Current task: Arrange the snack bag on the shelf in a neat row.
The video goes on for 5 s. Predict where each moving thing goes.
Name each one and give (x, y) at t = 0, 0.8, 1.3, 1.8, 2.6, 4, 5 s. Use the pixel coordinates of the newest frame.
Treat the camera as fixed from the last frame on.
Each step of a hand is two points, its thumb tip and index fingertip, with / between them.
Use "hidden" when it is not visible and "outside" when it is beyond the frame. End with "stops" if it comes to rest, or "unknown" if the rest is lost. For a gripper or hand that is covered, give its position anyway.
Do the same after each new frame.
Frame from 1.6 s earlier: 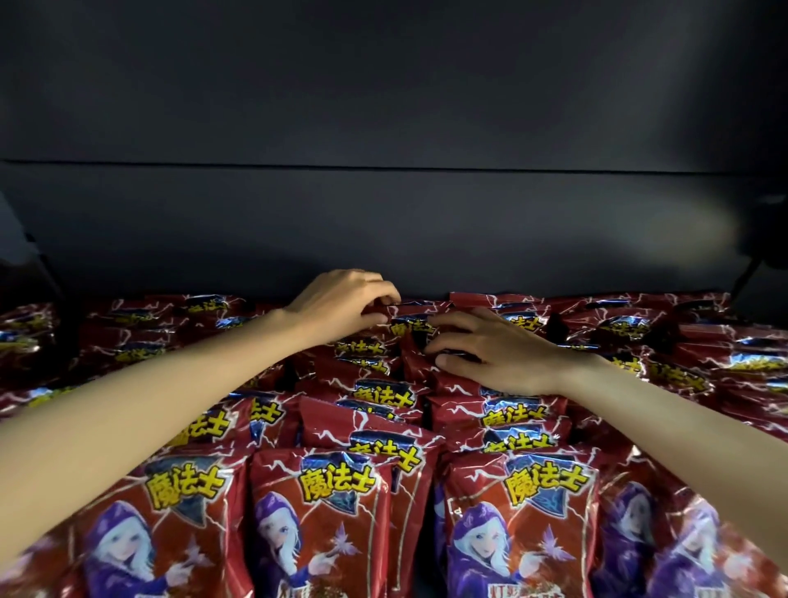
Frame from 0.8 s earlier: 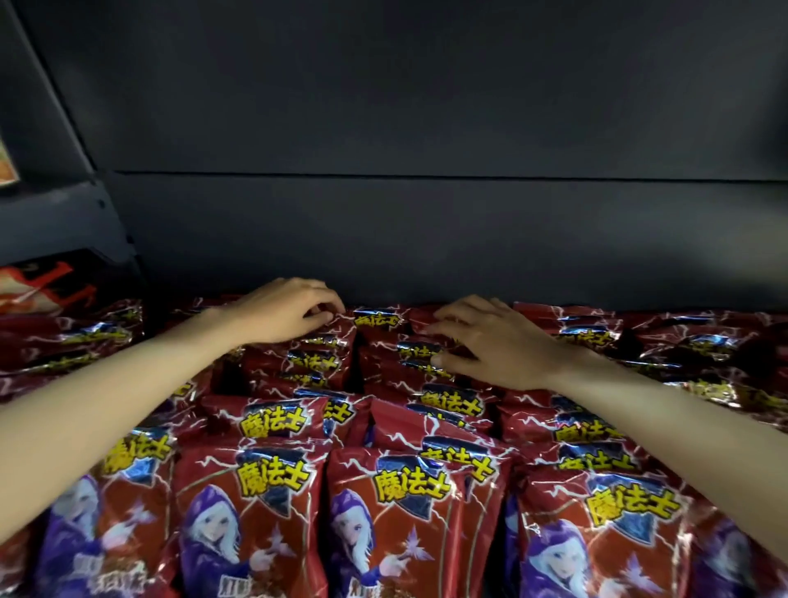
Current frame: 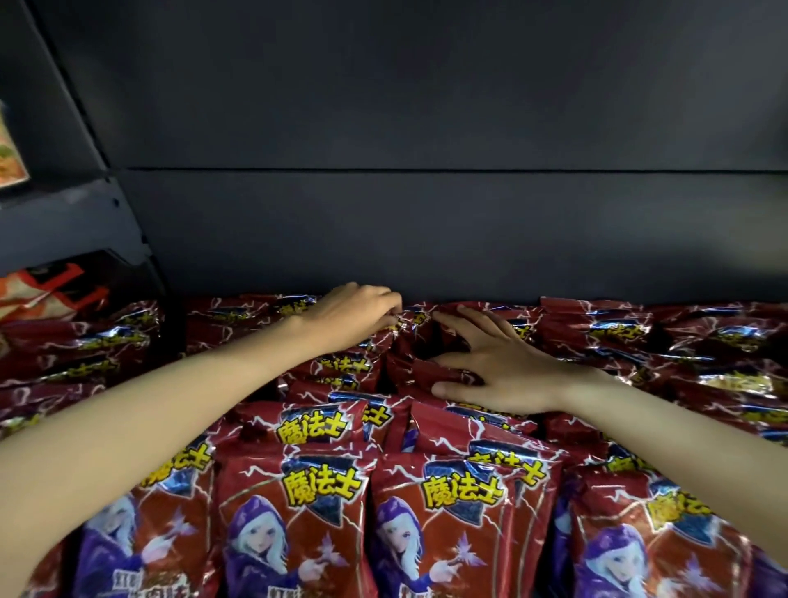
red snack bag: (277, 308) (277, 308) (277, 308) (274, 312) (294, 315) (294, 315) hidden
left hand: (398, 316)/(396, 307) (278, 317)/(303, 304) (259, 319)/(276, 310) (248, 324)/(255, 295) (289, 320)/(289, 308) (302, 315)/(301, 295) outside
right hand: (432, 386)/(420, 363) (413, 337)/(416, 326) (350, 359)/(343, 345) (371, 372)/(331, 352) (365, 372)/(338, 354) (360, 351)/(341, 331) outside

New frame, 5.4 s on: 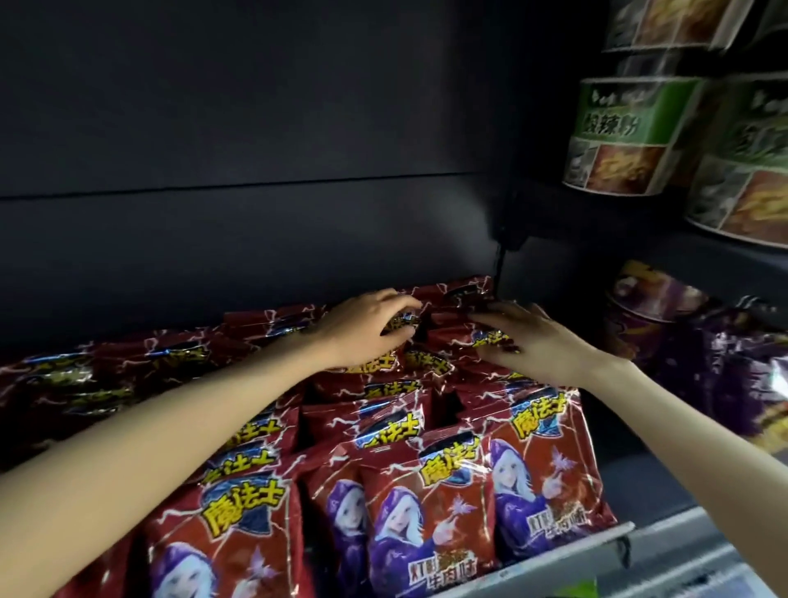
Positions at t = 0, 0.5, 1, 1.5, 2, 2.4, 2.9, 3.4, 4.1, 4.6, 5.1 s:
red snack bag: (468, 335) (468, 335) (470, 319) (452, 317) (472, 317) stops
red snack bag: (421, 364) (421, 364) (421, 364) (421, 364) (421, 364) (421, 364) (422, 363) (397, 365) (388, 341) stops
left hand: (419, 324)/(424, 298) (421, 344)/(431, 329) (433, 330)/(449, 308) (377, 316)/(392, 302) (350, 346)/(359, 337) (368, 346)/(377, 335) (379, 342)/(380, 346) (372, 358)/(378, 350) (375, 339)/(392, 308) (395, 348)/(391, 314) (388, 345)/(390, 318)
right hand: (478, 350)/(465, 311) (469, 352)/(450, 331) (485, 338)/(475, 340) (472, 325)/(455, 303) (449, 353)/(436, 351) (438, 364)/(417, 333) (433, 361)/(423, 341) (431, 379)/(425, 341) (453, 377)/(439, 340) (468, 374)/(440, 338) (468, 371)/(441, 333)

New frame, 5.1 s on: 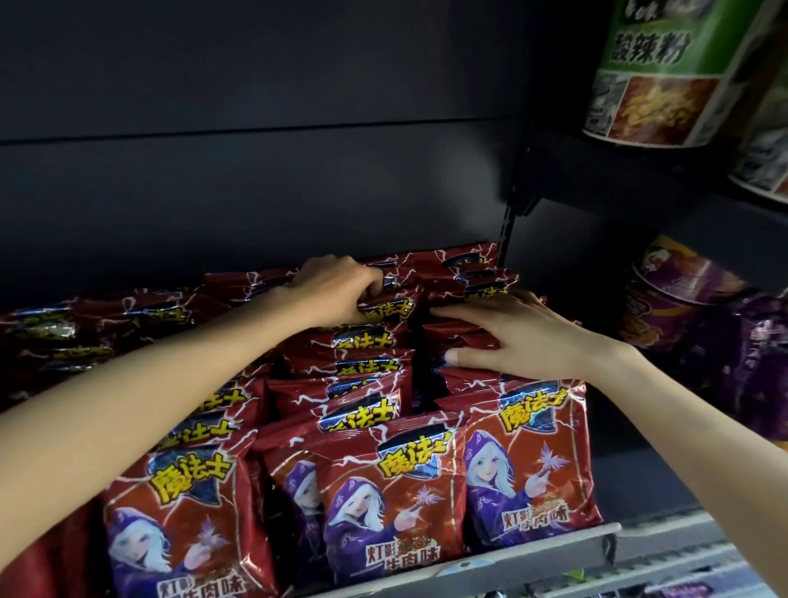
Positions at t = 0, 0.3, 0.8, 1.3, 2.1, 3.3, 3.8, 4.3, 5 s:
red snack bag: hidden (253, 344) (253, 344) (253, 344) (241, 334) (268, 322) (244, 323) (162, 328) (162, 328)
red snack bag: hidden hidden hidden hidden hidden hidden hidden (91, 355) (110, 339)
left hand: (375, 316)/(380, 287) (311, 277)/(318, 271) (231, 304)/(239, 304) (225, 337)/(250, 317) (235, 335)/(259, 306) (283, 339)/(281, 294) (266, 307)/(258, 279) (90, 352)/(115, 329) (121, 328)/(120, 308)
right hand: (448, 352)/(429, 306) (428, 317)/(432, 299) (370, 297)/(363, 289) (310, 335)/(314, 324) (306, 371)/(319, 327) (327, 363)/(322, 325) (312, 340)/(327, 321) (217, 326)/(196, 297) (169, 399)/(145, 339)

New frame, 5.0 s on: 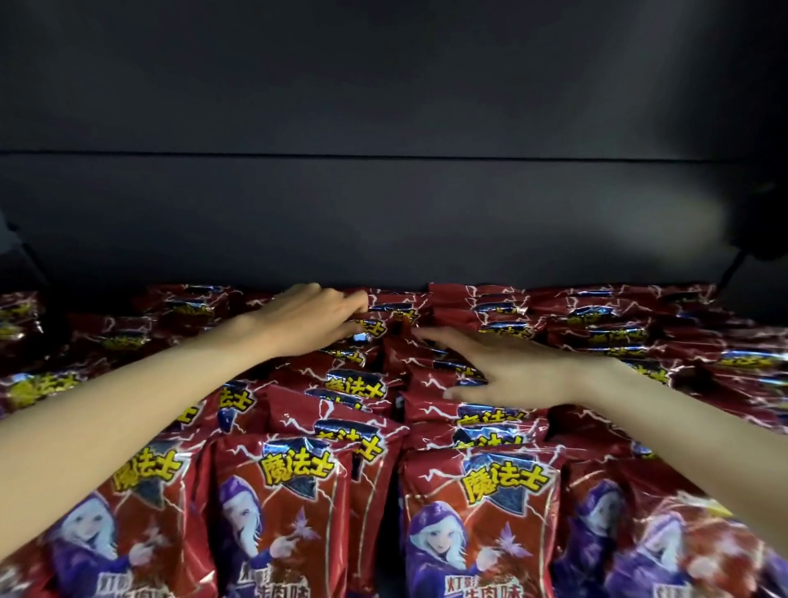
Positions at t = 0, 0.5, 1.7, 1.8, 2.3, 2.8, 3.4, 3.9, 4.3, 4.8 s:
red snack bag: (359, 330) (377, 340) (358, 336) (358, 336) (344, 332) (357, 349) (349, 345) (353, 339) (352, 331) (371, 331)
red snack bag: hidden hidden (210, 352) (210, 352) (220, 337) (239, 326) (256, 334) (277, 332) (280, 328) (292, 328)
left hand: (368, 322)/(361, 305) (385, 343)/(386, 316) (288, 304)/(298, 298) (256, 329)/(273, 312) (241, 334)/(256, 321) (259, 328)/(268, 306) (277, 347)/(291, 309) (297, 355)/(313, 303) (296, 350)/(317, 289) (301, 339)/(317, 314)
right hand: (438, 394)/(410, 335) (462, 399)/(431, 339) (392, 324)/(373, 299) (370, 322)/(350, 299) (361, 344)/(343, 300) (371, 362)/(329, 330) (378, 347)/(316, 311) (382, 334)/(335, 302) (383, 326)/(337, 296) (389, 316)/(366, 303)

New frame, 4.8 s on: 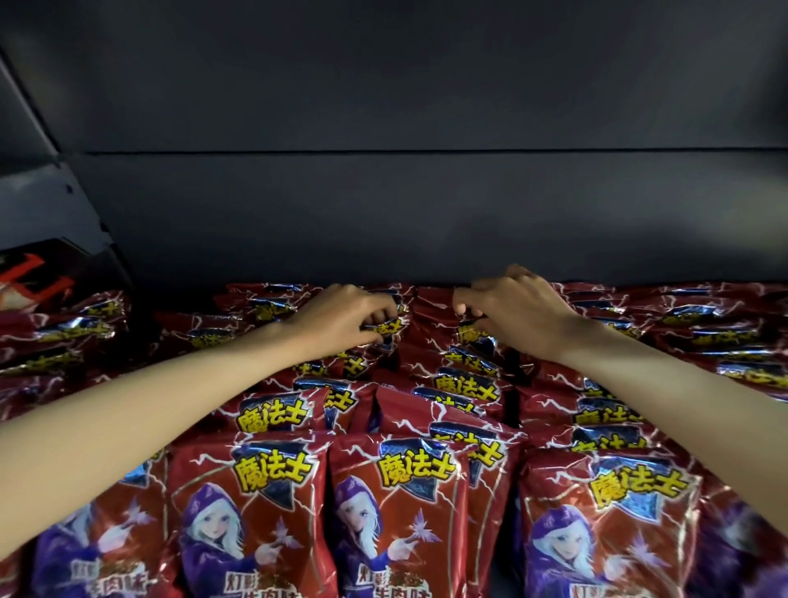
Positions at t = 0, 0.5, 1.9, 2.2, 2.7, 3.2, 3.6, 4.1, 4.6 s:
red snack bag: (378, 327) (374, 329) (362, 329) (362, 329) (362, 329) (362, 329) (362, 329) hidden hidden
red snack bag: hidden hidden (207, 342) (203, 348) (238, 331) (276, 329) stops
left hand: (383, 337)/(397, 313) (362, 344)/(378, 306) (210, 318)/(221, 317) (202, 342)/(221, 334) (241, 311)/(236, 309) (267, 343)/(267, 340) (275, 342)/(279, 294) (277, 334)/(282, 291) (189, 344)/(202, 327)
right hand: (476, 315)/(452, 301) (469, 341)/(440, 295) (253, 365)/(256, 349) (240, 375)/(231, 364) (238, 371)/(233, 363) (242, 370)/(238, 366) (253, 371)/(247, 356) (269, 394)/(262, 347) (269, 378)/(266, 352)

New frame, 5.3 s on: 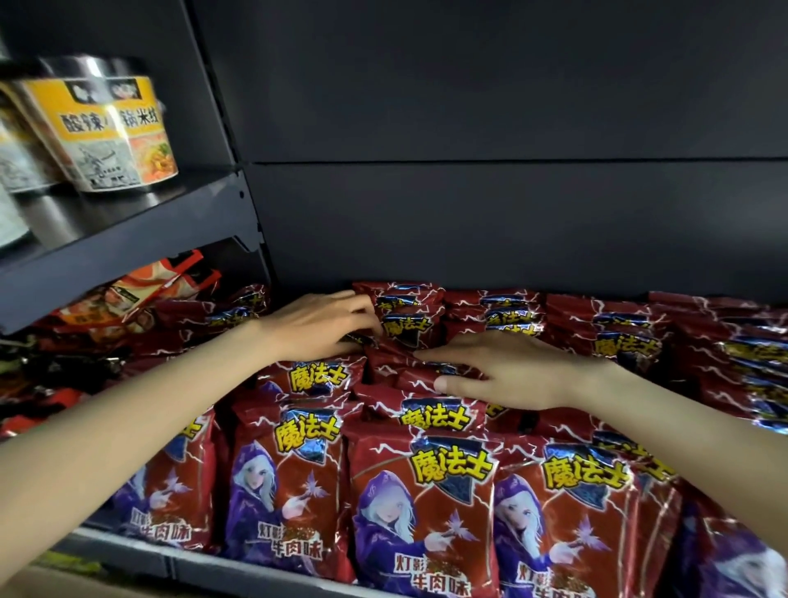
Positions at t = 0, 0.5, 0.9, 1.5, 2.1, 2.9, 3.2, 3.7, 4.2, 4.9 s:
red snack bag: (355, 342) (357, 338) (366, 330) (368, 338) (401, 337) hidden hidden hidden hidden hidden
red snack bag: hidden hidden hidden (440, 367) (440, 367) (486, 361) (483, 367) (488, 358) (503, 364) (512, 355)
left hand: (367, 348)/(389, 323) (382, 332)/(383, 315) (385, 341)/(397, 310) (379, 348)/(401, 308) (379, 324)/(429, 311) (480, 348)/(485, 343) (481, 356)/(474, 357) (469, 364)/(474, 357) (482, 373)/(500, 351) (505, 373)/(499, 330)
right hand: (435, 383)/(410, 350) (432, 436)/(405, 356) (433, 433)/(406, 357) (453, 373)/(422, 347) (476, 379)/(434, 357) (536, 361)/(537, 351) (527, 416)/(515, 366) (507, 416)/(492, 362) (523, 412)/(499, 391) (540, 413)/(512, 406)

